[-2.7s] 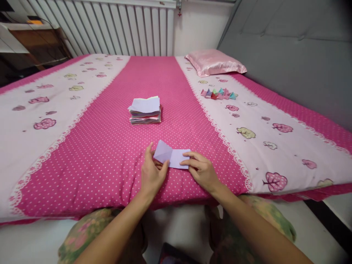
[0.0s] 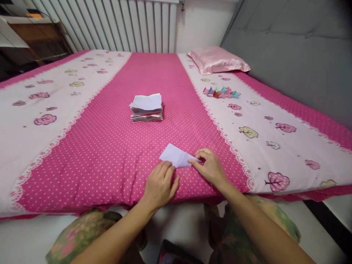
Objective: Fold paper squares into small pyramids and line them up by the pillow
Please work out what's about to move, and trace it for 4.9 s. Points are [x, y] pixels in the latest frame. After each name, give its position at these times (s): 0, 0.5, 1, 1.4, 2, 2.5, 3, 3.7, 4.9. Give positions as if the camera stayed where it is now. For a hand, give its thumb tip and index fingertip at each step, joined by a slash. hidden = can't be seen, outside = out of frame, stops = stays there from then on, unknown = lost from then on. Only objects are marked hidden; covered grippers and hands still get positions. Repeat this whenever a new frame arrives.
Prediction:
lavender folded paper square: [178, 157] [178, 157] [178, 157] [177, 156] [177, 156] [177, 156] [178, 156] [179, 154] [186, 167]
left hand: [176, 177]/[177, 168] [178, 177]/[180, 166] [182, 178]/[181, 166] [182, 177]/[181, 166] [182, 176]/[181, 167] [182, 176]/[181, 167] [182, 176]/[180, 168] [179, 174]/[180, 166] [173, 170]/[180, 158]
right hand: [190, 159]/[196, 163] [190, 159]/[196, 163] [190, 159]/[196, 163] [190, 160]/[195, 158] [183, 166]/[189, 159] [191, 165]/[191, 160] [203, 162]/[200, 160] [190, 159]/[190, 150] [189, 160]/[189, 150]

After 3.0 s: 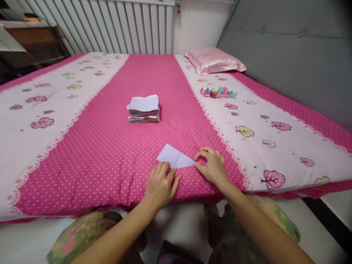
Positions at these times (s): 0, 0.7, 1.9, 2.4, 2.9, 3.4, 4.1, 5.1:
lavender folded paper square: [175, 157] [176, 155] [182, 167] [179, 159] [178, 161] [177, 159] [178, 159] [175, 159]
left hand: [178, 177]/[177, 168] [176, 174]/[177, 167] [169, 170]/[176, 158] [165, 162]/[171, 152] [174, 167]/[175, 159] [179, 172]/[177, 161] [180, 168]/[166, 149] [181, 169]/[179, 172]
right hand: [200, 162]/[197, 160] [187, 159]/[187, 151] [185, 161]/[185, 151] [187, 167]/[181, 158] [183, 171]/[178, 167] [184, 164]/[185, 167] [184, 164]/[194, 158] [191, 157]/[190, 148]

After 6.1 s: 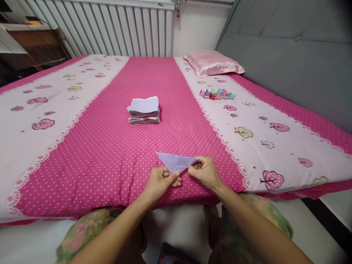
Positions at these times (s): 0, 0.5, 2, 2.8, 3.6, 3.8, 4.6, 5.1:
lavender folded paper square: [177, 161] [177, 163] [190, 184] [188, 174] [190, 168] [186, 170] [185, 171] [183, 170]
left hand: [184, 173]/[179, 176] [182, 174]/[177, 178] [185, 184]/[190, 187] [181, 174]/[180, 180] [198, 185]/[182, 155] [194, 178]/[183, 155] [181, 170]/[183, 156] [179, 167]/[180, 156]
right hand: [189, 168]/[190, 170] [205, 153]/[206, 154] [187, 171]/[184, 169] [184, 181]/[179, 168] [189, 168]/[183, 159] [189, 168]/[182, 157] [189, 166]/[180, 160] [190, 172]/[185, 167]

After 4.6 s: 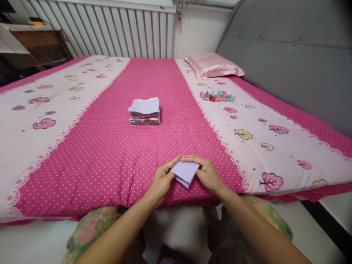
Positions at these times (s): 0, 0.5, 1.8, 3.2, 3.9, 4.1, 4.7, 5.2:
left hand: [181, 171]/[183, 157] [180, 167]/[181, 157] [180, 171]/[182, 161] [170, 177]/[173, 166] [174, 180]/[182, 168] [176, 180]/[182, 168] [178, 178]/[180, 169] [173, 170]/[175, 168]
right hand: [190, 167]/[180, 161] [190, 173]/[185, 168] [184, 169]/[180, 158] [190, 171]/[190, 166] [188, 179]/[182, 167] [188, 177]/[182, 167] [190, 174]/[183, 167] [192, 171]/[185, 167]

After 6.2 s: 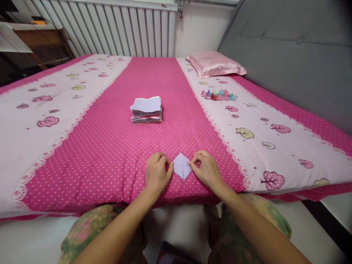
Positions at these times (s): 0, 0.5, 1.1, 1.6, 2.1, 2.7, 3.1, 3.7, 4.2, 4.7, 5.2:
lavender folded paper square: [182, 166] [182, 166] [183, 167] [183, 166] [183, 167] [183, 166] [182, 166] [183, 161] [176, 160] [180, 178] [182, 162]
left hand: [171, 162]/[169, 165] [177, 167]/[180, 165] [179, 168]/[179, 167] [178, 167]/[179, 166] [175, 164]/[179, 164] [175, 163]/[175, 162] [167, 164]/[169, 162] [168, 161]/[170, 164] [175, 160]/[177, 161] [179, 173]/[174, 180] [181, 169]/[178, 164]
right hand: [190, 161]/[193, 165] [189, 163]/[186, 161] [189, 164]/[186, 161] [199, 164]/[192, 160] [189, 162]/[189, 159] [189, 162]/[190, 159] [190, 163]/[190, 160] [191, 158]/[192, 155] [184, 165]/[185, 158] [184, 172]/[182, 169] [190, 160]/[191, 159]

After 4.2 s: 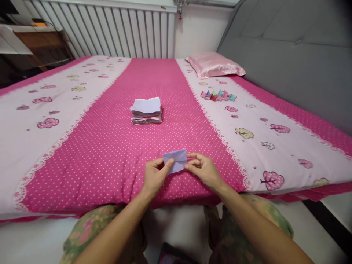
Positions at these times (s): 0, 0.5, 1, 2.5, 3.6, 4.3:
lavender folded paper square: [175, 161] [179, 178] [182, 162] stops
left hand: [175, 160]/[177, 161] [179, 174]/[174, 180] [181, 170]/[178, 164] [176, 171]/[178, 167] [173, 164]/[171, 167] [171, 162]/[170, 165]
right hand: [184, 165]/[185, 158] [184, 172]/[182, 169] [190, 160]/[191, 159] [192, 166]/[188, 161] [191, 159]/[189, 159] [189, 157]/[190, 161]

